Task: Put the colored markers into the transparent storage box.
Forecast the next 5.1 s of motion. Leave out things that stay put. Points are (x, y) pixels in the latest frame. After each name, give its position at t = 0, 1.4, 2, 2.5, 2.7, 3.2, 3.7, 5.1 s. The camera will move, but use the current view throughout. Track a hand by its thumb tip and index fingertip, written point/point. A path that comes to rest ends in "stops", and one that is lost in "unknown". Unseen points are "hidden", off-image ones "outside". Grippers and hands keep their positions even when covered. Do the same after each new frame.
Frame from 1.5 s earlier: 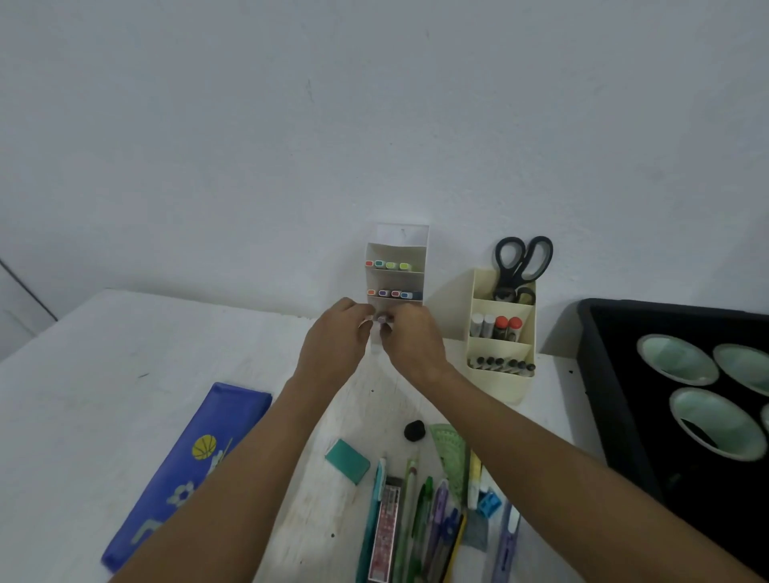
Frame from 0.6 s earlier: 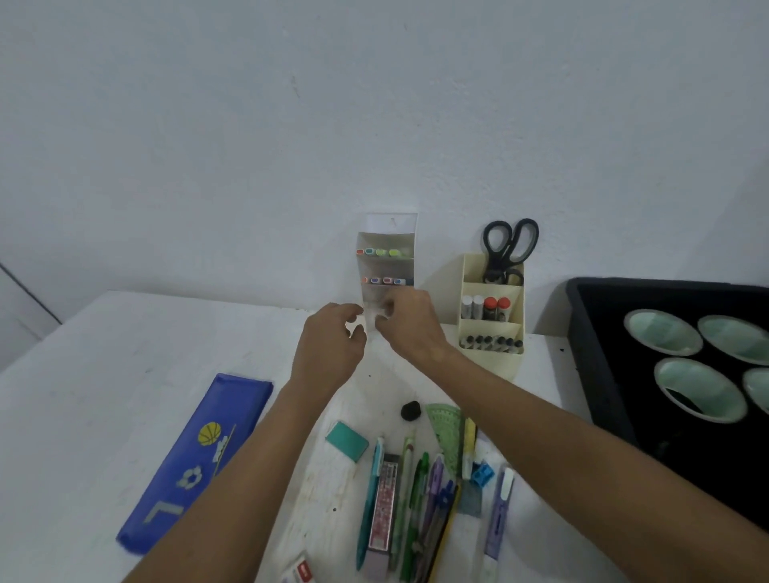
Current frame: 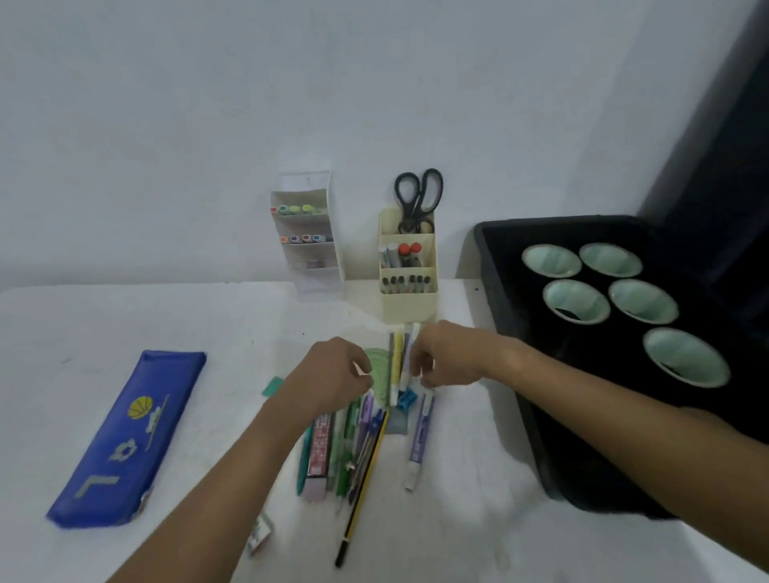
yellow marker: (396, 364) (304, 256) (304, 261) stops
pale lavender marker: (406, 361) (322, 272) (318, 268) stops
purple and white marker: (419, 440) (419, 440) (419, 440) (419, 440) (419, 440) (419, 440) (406, 416) (315, 256)
left hand: (372, 374)/(368, 366) (290, 265)/(292, 275) (309, 266)/(311, 267) (291, 263)/(296, 263) (289, 268)/(295, 269) (297, 364)/(294, 358) (279, 360)/(281, 355) (276, 362)/(281, 352)
right hand: (421, 377)/(412, 368) (323, 292)/(328, 304) (316, 263)/(322, 273) (330, 263)/(327, 265) (324, 273)/(318, 276) (409, 422)/(395, 416) (403, 435)/(392, 429) (317, 256)/(315, 247)

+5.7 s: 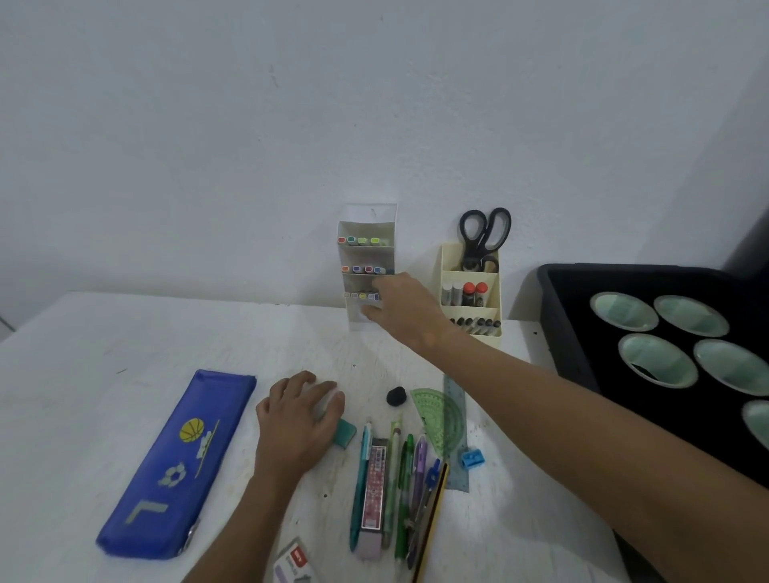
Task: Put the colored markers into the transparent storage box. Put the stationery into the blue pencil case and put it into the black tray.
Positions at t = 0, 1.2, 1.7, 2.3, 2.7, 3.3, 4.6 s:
blue pencil case: (179, 462) (179, 462) (159, 461) (216, 437) (359, 391) (571, 432) (549, 438)
translucent gray ruler: (455, 433) (455, 433) (455, 433) (455, 433) (455, 433) (455, 433) (540, 424)
left hand: (336, 396)/(335, 383) (332, 395)/(335, 384) (246, 403)/(241, 394) (194, 452)/(206, 459) (342, 381)/(325, 356) (465, 402)/(450, 415) (529, 405)/(525, 420)
right hand: (366, 299)/(378, 297) (373, 305)/(380, 294) (300, 395)/(300, 395) (231, 440)/(242, 440) (378, 384)/(371, 384) (578, 414)/(593, 427) (548, 381)/(546, 387)

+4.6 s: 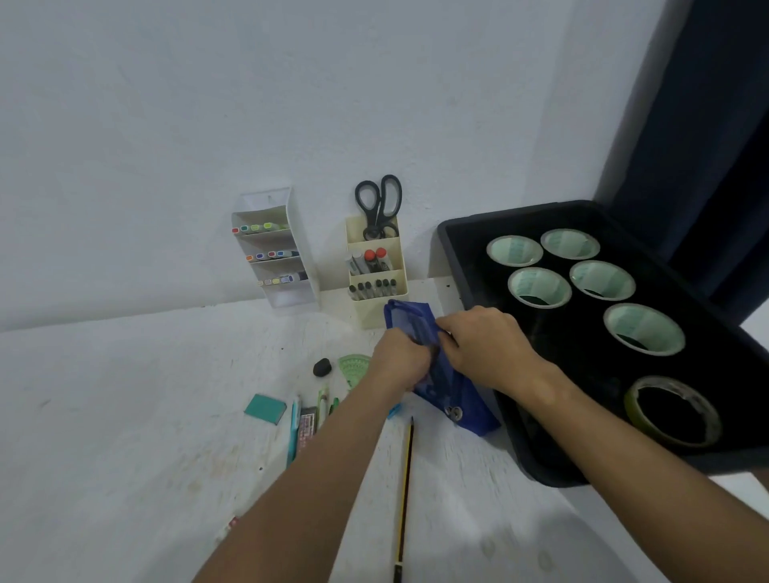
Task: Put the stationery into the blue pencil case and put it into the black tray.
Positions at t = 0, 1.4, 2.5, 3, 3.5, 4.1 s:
blue pencil case: (442, 370) (435, 369) (434, 375) (427, 379) (430, 379) (439, 383)
green protractor: (354, 368) (376, 360) (426, 363) hidden hidden hidden
purple pen: (345, 437) (345, 437) (345, 437) (391, 442) (365, 401) (414, 337)
left hand: (430, 347)/(430, 361) (400, 369)/(365, 363) (411, 347)/(402, 347) (393, 473)/(377, 454) (356, 420)/(348, 437) (415, 356)/(417, 363)
right hand: (435, 322)/(440, 328) (434, 323)/(436, 328) (429, 325)/(430, 322) (427, 329)/(424, 330) (434, 327)/(428, 318) (434, 327)/(423, 316)

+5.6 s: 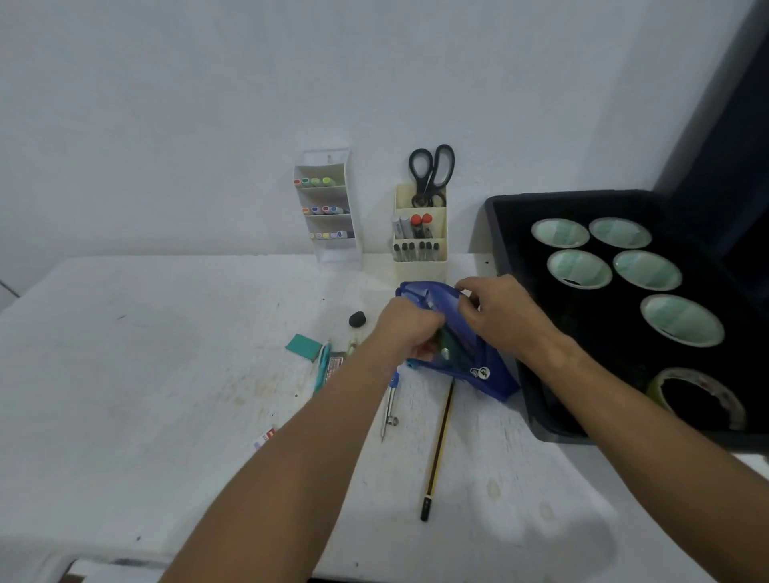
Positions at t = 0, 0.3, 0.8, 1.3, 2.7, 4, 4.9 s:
blue pencil case: (459, 343) (456, 342) (449, 343) (451, 342) (444, 347) (447, 344) (449, 342)
pale green pen: (352, 346) (352, 346) (352, 346) (371, 371) hidden hidden hidden
yellow and black pencil: (439, 447) (439, 447) (439, 447) (439, 447) (439, 447) (439, 447) (360, 345)
left hand: (439, 323)/(437, 328) (426, 318)/(428, 324) (351, 373)/(337, 371) (383, 360)/(364, 364) (317, 375)/(311, 378) (421, 365)/(411, 378) (373, 334)/(356, 332)
right hand: (461, 292)/(451, 290) (461, 293)/(451, 295) (456, 296)/(447, 292) (458, 293)/(450, 290) (442, 304)/(441, 310) (457, 296)/(450, 296) (459, 295)/(449, 292)

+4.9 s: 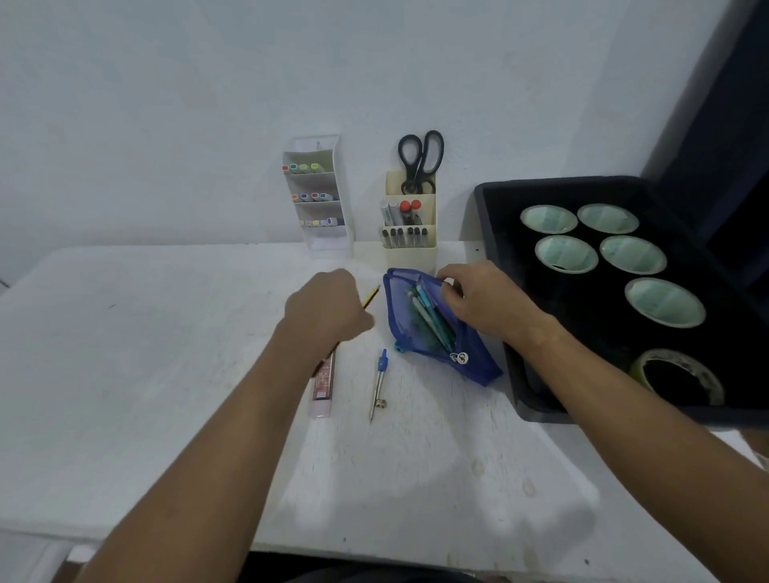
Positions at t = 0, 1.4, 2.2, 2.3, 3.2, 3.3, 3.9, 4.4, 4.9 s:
blue-topped metal compass: (379, 385) (378, 385) (416, 323) hidden hidden hidden hidden hidden hidden
small blue sharpener: (400, 347) hidden hidden hidden (390, 303) (404, 296) hidden hidden hidden
left hand: (361, 318)/(344, 315) (390, 374)/(370, 379) (397, 300)/(393, 315) (386, 312)/(378, 317) (394, 303)/(389, 307) (407, 308)/(402, 313) (375, 290)/(372, 280) (367, 302)/(360, 306) (441, 334)/(449, 335)

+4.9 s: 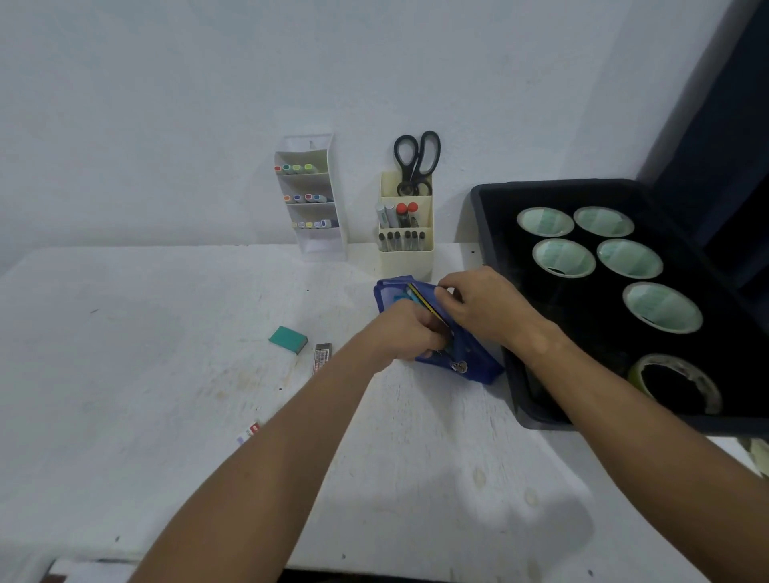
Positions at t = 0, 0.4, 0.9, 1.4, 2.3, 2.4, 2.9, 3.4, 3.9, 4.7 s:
blue pencil case: (447, 334) (431, 334) (423, 342) (434, 333) (429, 327) (425, 324) (388, 342) (382, 308) (397, 308) (412, 267)
pink pencil lead case: (322, 358) (322, 358) (299, 390) (387, 341) hidden hidden hidden hidden hidden hidden
left hand: (440, 340)/(448, 341) (358, 328)/(360, 323) (344, 385)/(318, 370) (409, 324)/(411, 325) (387, 322)/(382, 330) (381, 314)/(382, 320) (343, 308)/(343, 310) (348, 278)/(334, 266) (428, 257)/(433, 263) (320, 209)/(323, 229)
right hand: (436, 283)/(437, 292) (424, 295)/(435, 307) (416, 308)/(418, 319) (434, 281)/(432, 301) (436, 271)/(433, 286) (437, 270)/(431, 284) (391, 360)/(414, 307) (410, 306)/(424, 278) (418, 274)/(419, 265) (497, 237)/(495, 240)

